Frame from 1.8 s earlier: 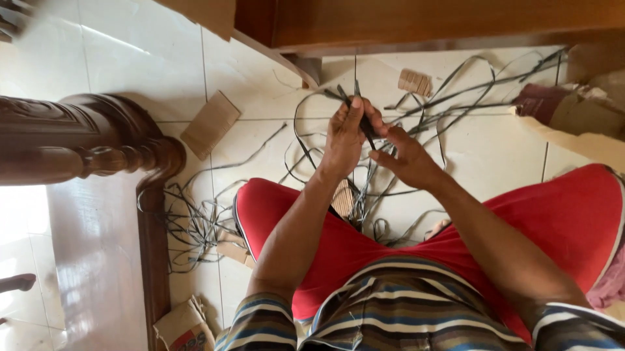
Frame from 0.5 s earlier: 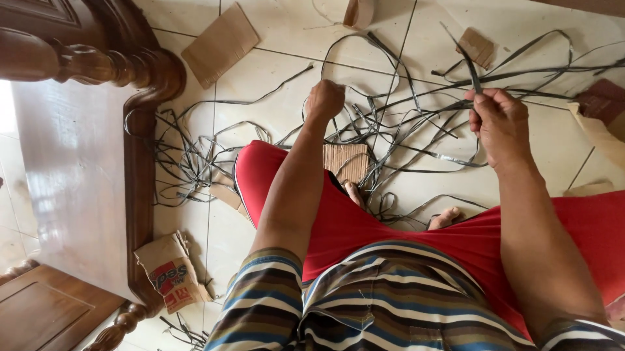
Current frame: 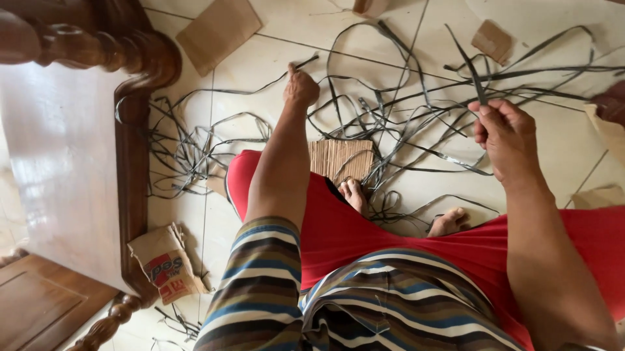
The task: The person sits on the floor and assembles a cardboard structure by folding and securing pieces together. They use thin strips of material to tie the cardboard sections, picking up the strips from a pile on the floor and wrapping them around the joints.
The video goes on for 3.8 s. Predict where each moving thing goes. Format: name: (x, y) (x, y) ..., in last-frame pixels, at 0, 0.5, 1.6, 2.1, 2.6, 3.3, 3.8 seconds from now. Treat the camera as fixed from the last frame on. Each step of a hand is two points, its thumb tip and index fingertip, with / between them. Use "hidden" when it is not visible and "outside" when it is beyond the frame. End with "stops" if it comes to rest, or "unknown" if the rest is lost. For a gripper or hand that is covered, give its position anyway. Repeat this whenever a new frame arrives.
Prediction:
bunch of black plastic strips: (478, 88) (466, 86) (466, 93) (467, 73) (501, 100) (530, 60) (520, 52)
thin black plastic strip: (269, 85) (296, 90) (465, 88) hidden hidden hidden hidden
left hand: (305, 89)/(297, 74) (377, 74)/(373, 65) (466, 81)/(463, 71) (466, 77)/(455, 69) (476, 112)/(477, 109) (399, 35)/(392, 53) (371, 9)/(371, 30)
right hand: (481, 108)/(470, 108) (467, 106)/(458, 106) (466, 111)/(458, 106) (456, 129)/(450, 127) (547, 81)/(537, 84) outside outside

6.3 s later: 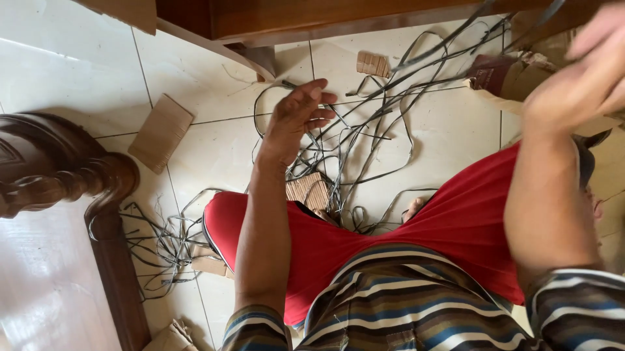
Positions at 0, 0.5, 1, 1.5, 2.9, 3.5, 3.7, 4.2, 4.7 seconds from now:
bunch of black plastic strips: (464, 27) (459, 43) stops
thin black plastic strip: hidden (350, 110) (370, 123) (330, 120) (361, 133) (342, 133) (340, 138) (275, 131) (386, 108)
left hand: (316, 92)/(325, 84) (294, 94)/(301, 87) (309, 103)/(311, 97) (328, 116)/(329, 118) (362, 134)/(364, 143) (312, 95)/(323, 121) (305, 99)/(319, 124) (94, 175)/(119, 174) (147, 130)/(138, 143)
right hand: outside/(568, 62) (370, 106)/(360, 89) (377, 120)/(381, 120) (330, 124)/(334, 123) (357, 123)/(357, 136) (360, 159)/(360, 168) (358, 163)/(359, 172) (393, 105)/(393, 111) (403, 96)/(406, 104)

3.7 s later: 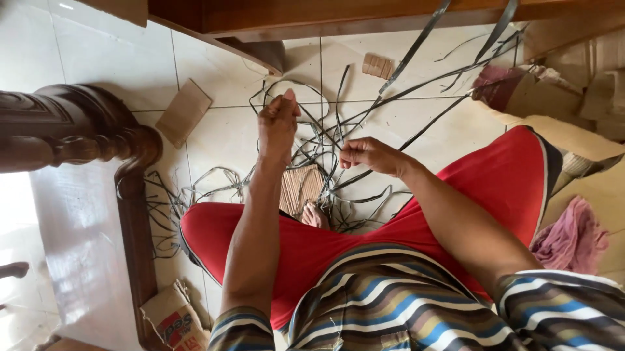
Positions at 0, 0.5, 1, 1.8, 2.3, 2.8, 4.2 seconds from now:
thin black plastic strip: (322, 130) (267, 118) (376, 107) (370, 111) (374, 106) (363, 118) (405, 77)
left hand: (288, 90)/(300, 114) (112, 136)/(130, 138) (162, 106)/(156, 118) (363, 102)/(361, 112) (360, 81)/(358, 96) (355, 88)/(357, 98) (397, 76)/(403, 74)
right hand: (337, 154)/(339, 163) (385, 105)/(385, 111) (393, 97)/(395, 105) (380, 107)/(379, 123) (388, 116)/(384, 133) (375, 123)/(370, 129) (422, 56)/(412, 59)

